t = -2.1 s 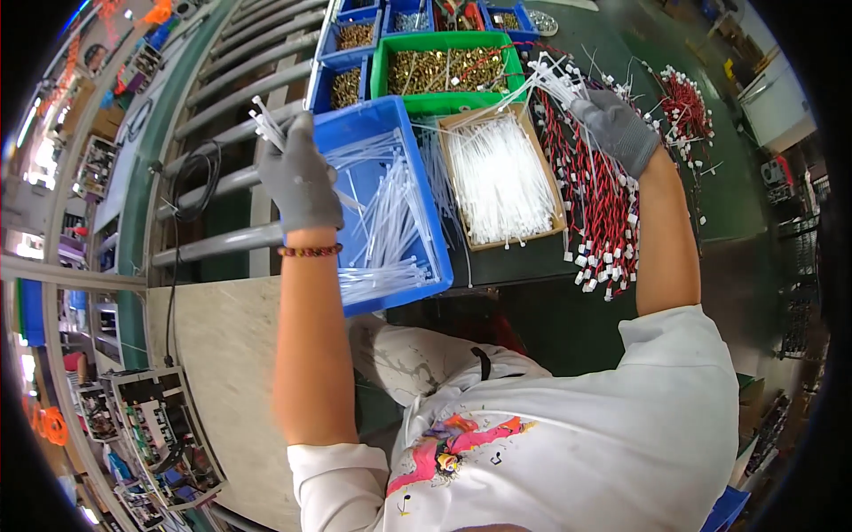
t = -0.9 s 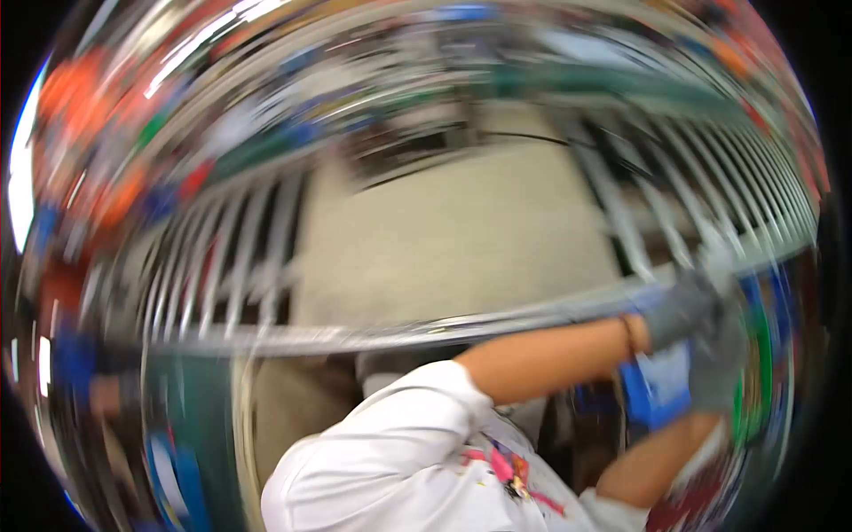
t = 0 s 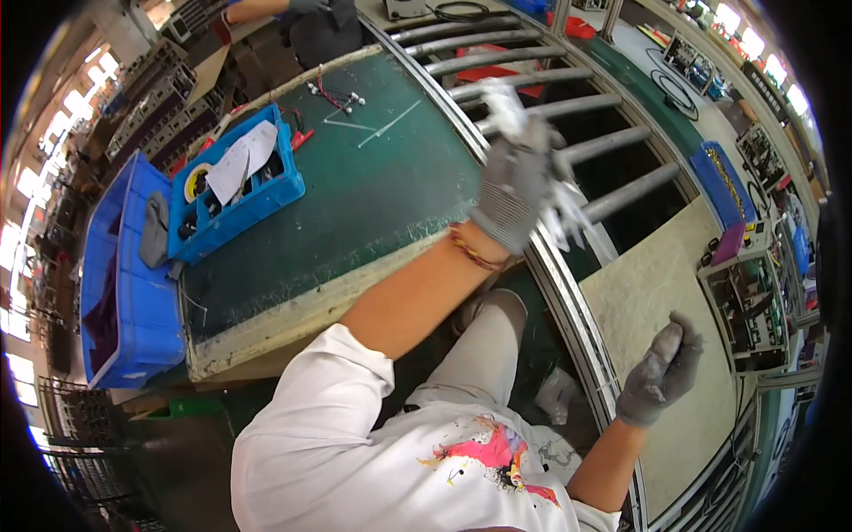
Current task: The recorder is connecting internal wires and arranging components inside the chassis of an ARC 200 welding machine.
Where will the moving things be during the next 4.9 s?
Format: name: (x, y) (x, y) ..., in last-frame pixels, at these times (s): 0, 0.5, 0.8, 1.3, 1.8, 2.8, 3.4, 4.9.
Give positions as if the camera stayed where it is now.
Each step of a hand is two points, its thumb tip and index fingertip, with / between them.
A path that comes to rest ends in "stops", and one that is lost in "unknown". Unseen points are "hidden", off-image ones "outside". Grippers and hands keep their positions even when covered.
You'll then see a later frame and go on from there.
bundle of white cable ties: (526, 153) (359, 83) (345, 91) (345, 96) (367, 107) (358, 123) stops
left hand: (547, 126)/(556, 147) (368, 83)/(356, 95) (346, 97)/(333, 104) (345, 104)/(330, 111) (366, 122)/(352, 116) (528, 412)/(521, 410) unknown
right hand: (678, 334)/(677, 317) (634, 376)/(634, 374) (631, 379)/(631, 378) (628, 381)/(629, 378) (629, 384)/(630, 381) (640, 430)/(642, 424) (629, 477)/(644, 468) (652, 457)/(666, 457)

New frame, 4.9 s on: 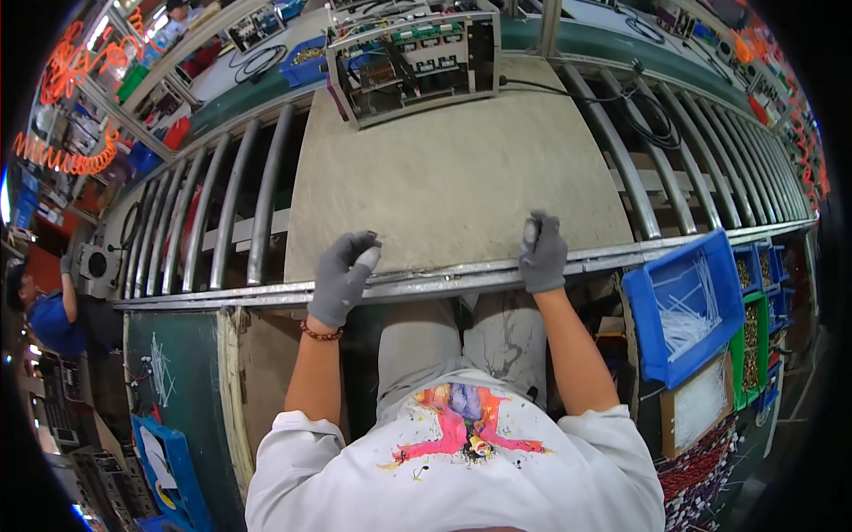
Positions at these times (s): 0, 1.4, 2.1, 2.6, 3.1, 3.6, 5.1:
ARC 200 welding machine chassis: (415, 64) (427, 184) (405, 171) stops
red-green twisted wire with white connector: hidden (279, 149) (279, 149) (265, 165) (253, 180) (302, 133) (250, 141)
left hand: (372, 253)/(373, 238) (332, 245)/(323, 231) (277, 236)/(235, 195) (251, 171)/(256, 162) (230, 169)/(231, 143) (300, 195)/(296, 152) (299, 175)/(289, 130)
right hand: (531, 231)/(536, 213) (615, 189)/(597, 179) (654, 220)/(637, 181) (665, 243)/(666, 236) (740, 311)/(749, 303) (362, 139)/(348, 133) (299, 91)/(299, 89)

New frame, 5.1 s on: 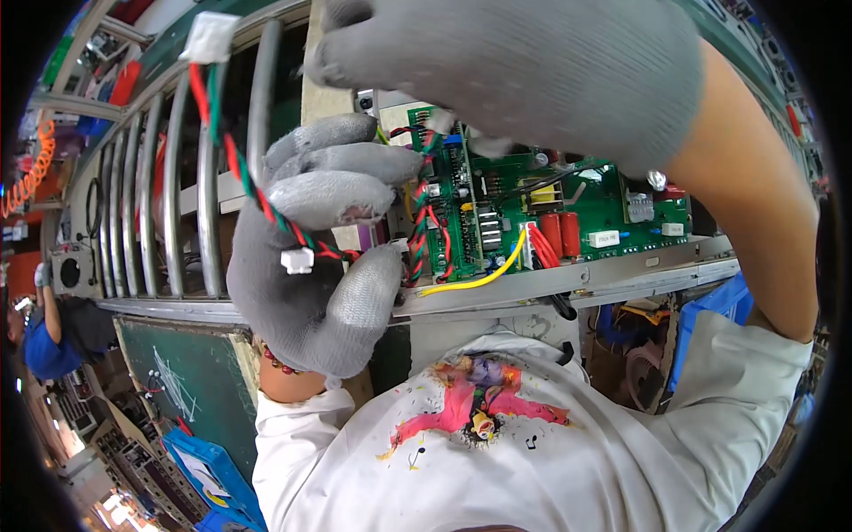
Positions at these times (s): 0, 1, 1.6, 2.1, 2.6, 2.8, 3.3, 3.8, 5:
red-green twisted wire with white connector: (260, 199) (245, 257) (315, 163) (250, 241) (244, 263) (242, 262) (247, 246) (268, 214) (283, 235)
white wire with white connector: hidden (429, 144) (408, 152) (392, 181) hidden hidden hidden hidden (410, 167)
left hand: (409, 278)/(372, 172) (400, 267)/(381, 254) (434, 222)/(389, 174) (361, 247)/(337, 174) (330, 300)/(299, 195) (327, 273)/(284, 197) (339, 231)/(287, 185) (377, 244)/(368, 205) (380, 283)/(399, 189)
right hand: (385, 49)/(375, 36) (476, 174)/(473, 157) (441, 153)/(433, 135) (429, 166)/(397, 155) (363, 204)/(358, 196) (348, 206)/(348, 196) (416, 200)/(423, 186) (365, 189)/(299, 139) (455, 269)/(409, 227)

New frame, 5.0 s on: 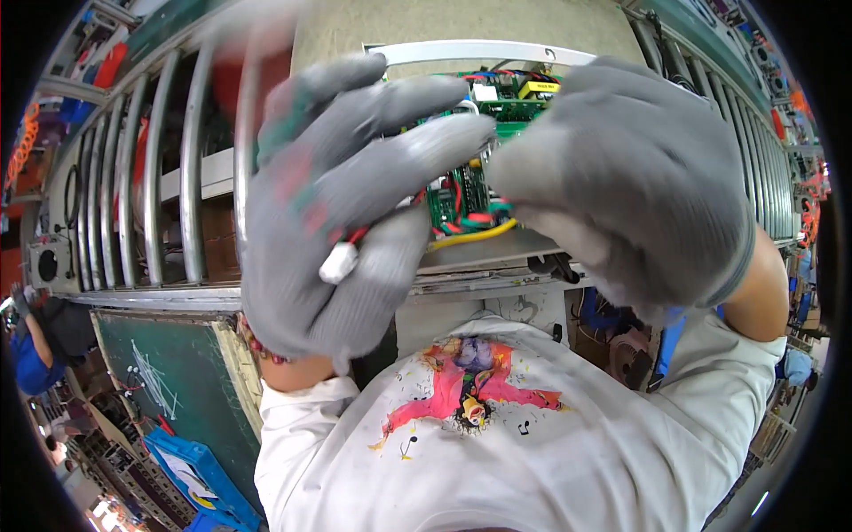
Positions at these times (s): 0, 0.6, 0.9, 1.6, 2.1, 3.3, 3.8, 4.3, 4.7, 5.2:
ARC 200 welding machine chassis: (513, 173) (513, 173) (513, 173) (513, 173) (513, 173) (513, 173) (513, 173) (487, 174) (479, 187) (491, 158)
red-green twisted wire with white connector: (300, 186) (335, 200) hidden hidden hidden hidden hidden hidden hidden hidden
left hand: (409, 238)/(428, 144) (328, 264)/(281, 208) (456, 238)/(415, 222) (450, 256)/(453, 244) (505, 238)/(503, 221) (489, 224)/(472, 215) (498, 228)/(484, 226) (486, 255)/(441, 238) (510, 253)/(514, 218) (537, 253)/(539, 224)
right hand: (503, 215)/(466, 163) (455, 177)/(476, 169) (439, 208)/(454, 190) (497, 165)/(489, 115) (531, 281)/(494, 198) (524, 240)/(449, 155) (510, 274)/(454, 163) (511, 204)/(448, 171) (498, 254)/(523, 186) (565, 190)/(492, 152)

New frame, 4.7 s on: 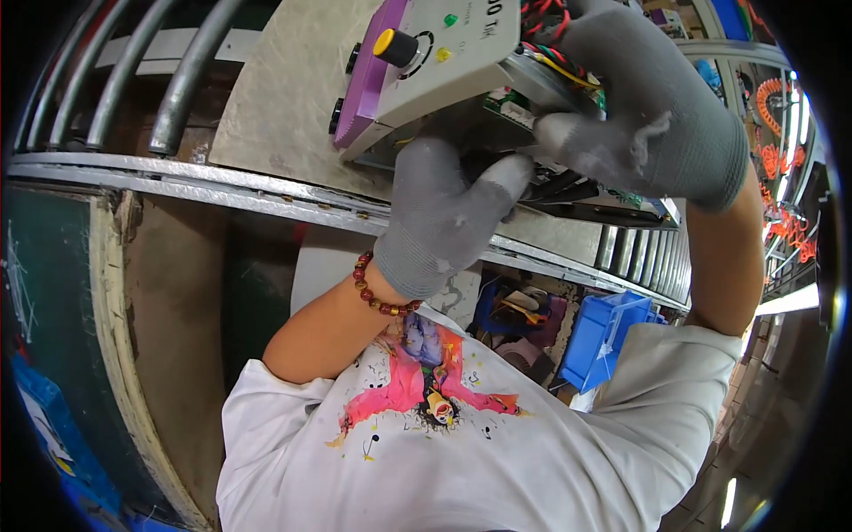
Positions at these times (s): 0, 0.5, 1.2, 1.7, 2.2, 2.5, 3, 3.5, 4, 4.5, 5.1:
ARC 200 welding machine chassis: (499, 100) (496, 92) (489, 97) (504, 94) (487, 94) (480, 94) (508, 99) (503, 102) (486, 93) (515, 99) (490, 94)
left hand: (519, 166)/(522, 141) (544, 175)/(546, 153) (544, 195)/(550, 162) (545, 198)/(539, 182) (522, 197)/(531, 161) (525, 201)/(531, 149) (549, 197)/(548, 185) (539, 219)/(546, 172) (528, 191)/(528, 172) (527, 128)/(523, 104) (457, 167)/(444, 144)
right hand: (566, 125)/(577, 95) (594, 123)/(549, 64) (579, 134)/(545, 82) (590, 148)/(554, 90) (568, 144)/(533, 65) (557, 146)/(547, 83) (600, 159)/(597, 83) (565, 154)/(514, 44) (555, 146)/(522, 47) (565, 162)/(553, 84) (602, 118)/(557, 39)

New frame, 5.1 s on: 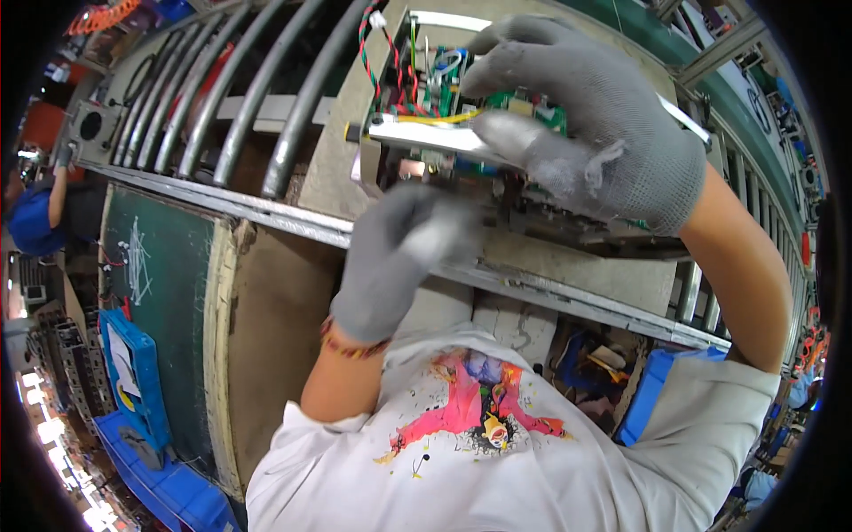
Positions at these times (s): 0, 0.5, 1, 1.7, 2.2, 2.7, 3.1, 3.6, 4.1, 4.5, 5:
red-green twisted wire with white connector: (366, 60) (366, 60) outside (288, 132) (288, 126) (296, 125) (296, 112) (294, 113) (312, 128) (306, 123) (301, 115)
left hand: (436, 214)/(435, 196) (389, 69)/(391, 54) (415, 103)/(416, 56) (263, 120)/(243, 68) (274, 134)/(254, 70) (280, 139)/(264, 65) (277, 143)/(270, 77) (278, 149)/(271, 80) (281, 147)/(273, 76) (284, 144)/(277, 79) (290, 148)/(280, 83)
right hand: (501, 150)/(475, 90) (453, 143)/(469, 127) (452, 106)/(410, 78) (455, 102)/(401, 80) (462, 92)/(421, 62) (440, 117)/(414, 88) (475, 124)/(447, 81) (510, 107)/(483, 72) (478, 82)/(452, 58) (483, 86)/(451, 65) (485, 106)/(446, 91)

